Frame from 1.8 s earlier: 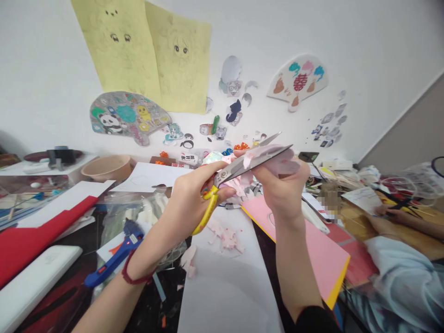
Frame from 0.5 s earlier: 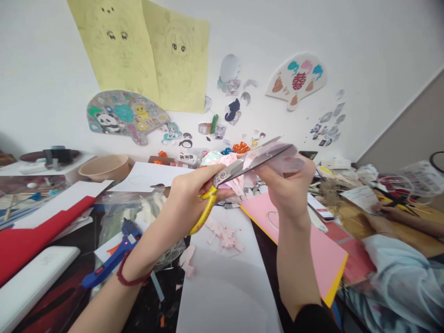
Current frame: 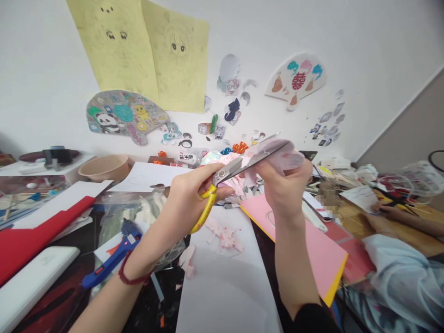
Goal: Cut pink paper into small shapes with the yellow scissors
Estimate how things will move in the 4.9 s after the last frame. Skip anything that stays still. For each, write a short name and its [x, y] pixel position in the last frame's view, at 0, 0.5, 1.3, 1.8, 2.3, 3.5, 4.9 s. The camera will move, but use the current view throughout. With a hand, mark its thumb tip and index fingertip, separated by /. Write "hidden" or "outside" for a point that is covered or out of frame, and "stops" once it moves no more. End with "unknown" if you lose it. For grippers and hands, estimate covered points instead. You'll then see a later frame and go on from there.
yellow-handled scissors: [222, 175] [222, 174] [222, 179] [225, 180] [226, 181] stops
pale pink patterned paper piece: [273, 157] [273, 159] [276, 164] [277, 165] [277, 165] [280, 171] [278, 171]
left hand: [241, 187]/[227, 172] [240, 185]/[226, 171] [232, 188]/[223, 176] [239, 190]/[230, 179] [245, 192]/[232, 179] [236, 198]/[228, 184] [238, 198]/[231, 177]
right hand: [251, 157]/[254, 160] [249, 158]/[254, 159] [254, 169]/[256, 169] [253, 171]/[254, 175] [253, 169]/[257, 179] [260, 177]/[261, 180] [261, 181]/[266, 184]

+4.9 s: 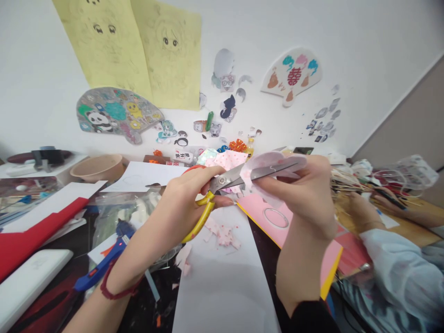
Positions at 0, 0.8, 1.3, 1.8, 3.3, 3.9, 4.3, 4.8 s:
yellow-handled scissors: [222, 181] [219, 175] [217, 175] [205, 167] [191, 164] [189, 192] [198, 194] [184, 160]
pale pink patterned paper piece: [271, 167] [262, 161] [255, 160] [252, 159] [221, 163] [241, 175] [243, 173] [226, 152]
left hand: [232, 196]/[224, 175] [230, 186]/[222, 172] [226, 183]/[218, 170] [212, 181]/[209, 160] [214, 172]/[206, 160] [194, 216]/[194, 190] [199, 213]/[197, 195] [220, 174]/[199, 149]
right hand: [254, 178]/[259, 181] [245, 169]/[247, 172] [245, 164]/[242, 159] [251, 156]/[251, 161] [215, 175]/[220, 173] [233, 186]/[255, 189] [238, 185]/[240, 180] [216, 158]/[220, 158]

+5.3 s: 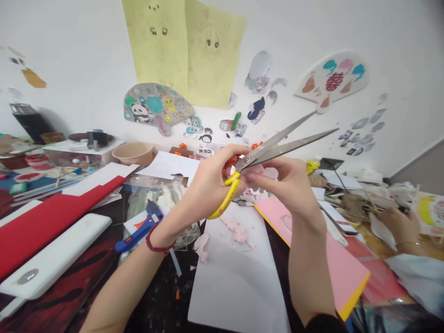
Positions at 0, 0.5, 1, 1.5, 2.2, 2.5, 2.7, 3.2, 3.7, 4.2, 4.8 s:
yellow-handled scissors: [243, 164] [250, 165] [250, 171] [236, 157] [228, 151] [220, 149] [220, 149] [235, 168] [239, 169] [242, 166] [238, 164]
pale pink patterned paper piece: [259, 174] [282, 147] [306, 149] [285, 153] [258, 164] [255, 165] [255, 165] [304, 150] [302, 155] [288, 156] [271, 154]
left hand: [239, 180]/[251, 158] [257, 176]/[250, 154] [259, 181]/[245, 165] [249, 165]/[237, 157] [250, 168]/[242, 149] [244, 161]/[236, 144] [241, 158]/[234, 142] [250, 178]/[237, 162] [251, 179]/[240, 165] [253, 175]/[241, 159] [248, 172]/[240, 165]
right hand: [247, 176]/[245, 169] [282, 142]/[279, 144] [322, 137]/[319, 142] [293, 143]/[294, 146] [245, 168]/[245, 167] [247, 167]/[249, 173] [247, 168]/[250, 177] [301, 141]/[300, 152] [291, 150]/[291, 150] [272, 156]/[275, 157] [263, 154]/[264, 156]

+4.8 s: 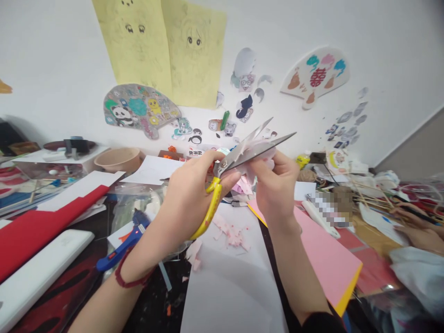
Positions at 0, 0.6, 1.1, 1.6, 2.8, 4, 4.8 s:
yellow-handled scissors: [223, 167] [219, 164] [221, 164] [223, 165] [225, 165] [229, 173] [225, 180]
pale pink patterned paper piece: [255, 155] [245, 156] [244, 158] [244, 155] [250, 156] [257, 175] [262, 180]
left hand: [233, 175]/[225, 168] [229, 170]/[218, 163] [231, 169]/[218, 163] [233, 170]/[222, 165] [235, 175]/[222, 169] [232, 187]/[214, 191] [227, 196]/[204, 200]
right hand: [247, 155]/[248, 158] [246, 152]/[240, 154] [243, 154]/[242, 161] [245, 155]/[242, 164] [246, 157]/[246, 163] [262, 165]/[264, 167] [265, 169]/[266, 175]

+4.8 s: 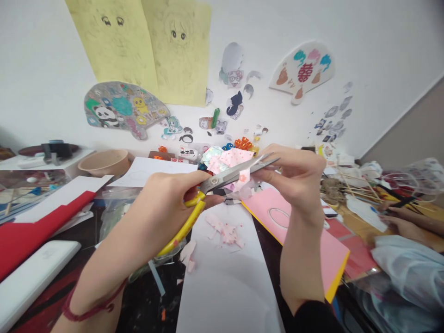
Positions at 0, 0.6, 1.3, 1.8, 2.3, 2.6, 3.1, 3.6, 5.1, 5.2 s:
yellow-handled scissors: [213, 181] [216, 185] [214, 187] [210, 173] [209, 164] [203, 162] [201, 165] [200, 164] [215, 171] [215, 171]
pale pink patterned paper piece: [248, 179] [253, 185] [257, 185] [259, 179] [239, 177] [234, 174] [234, 173] [232, 171] [248, 169] [248, 169]
left hand: [216, 198]/[191, 204] [217, 200]/[196, 207] [218, 203]/[195, 209] [223, 187]/[216, 171] [233, 177]/[224, 155] [230, 175]/[217, 153] [230, 175]/[216, 154] [230, 173]/[215, 154] [230, 181]/[219, 167] [231, 182]/[219, 167]
right hand: [251, 169]/[252, 175] [254, 175]/[260, 183] [254, 180]/[256, 179] [256, 174]/[258, 180] [228, 175]/[233, 181] [228, 163]/[231, 165] [228, 164]/[227, 163] [227, 163]/[229, 163] [241, 164]/[241, 163] [241, 164]/[244, 162]

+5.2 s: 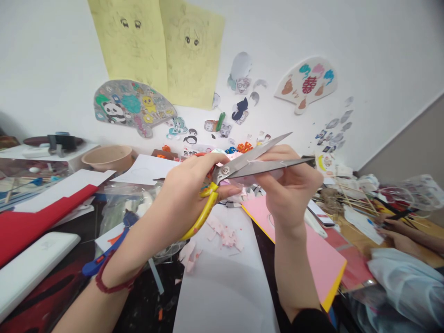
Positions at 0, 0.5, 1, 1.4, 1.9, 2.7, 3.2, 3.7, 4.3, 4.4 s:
yellow-handled scissors: [225, 171] [227, 172] [224, 176] [210, 160] [210, 154] [214, 161] [217, 161] [210, 155] [207, 153] [205, 152]
pale pink patterned paper piece: [258, 171] [260, 172] [257, 175] [252, 176] [236, 171] [236, 171] [238, 172] [234, 174] [228, 171] [227, 168]
left hand: [240, 183]/[229, 168] [240, 185]/[231, 175] [233, 191]/[223, 181] [232, 166]/[228, 164] [233, 174]/[223, 152] [234, 177]/[226, 150] [237, 180]/[228, 153] [231, 176]/[221, 151] [227, 171]/[215, 148] [226, 169]/[214, 146]
right hand: [252, 167]/[255, 165] [255, 165]/[256, 163] [254, 173]/[258, 172] [249, 168]/[251, 171] [232, 181]/[233, 175] [236, 173]/[238, 170] [243, 166]/[245, 166] [237, 168]/[239, 165] [229, 170]/[231, 167] [229, 169]/[230, 167]

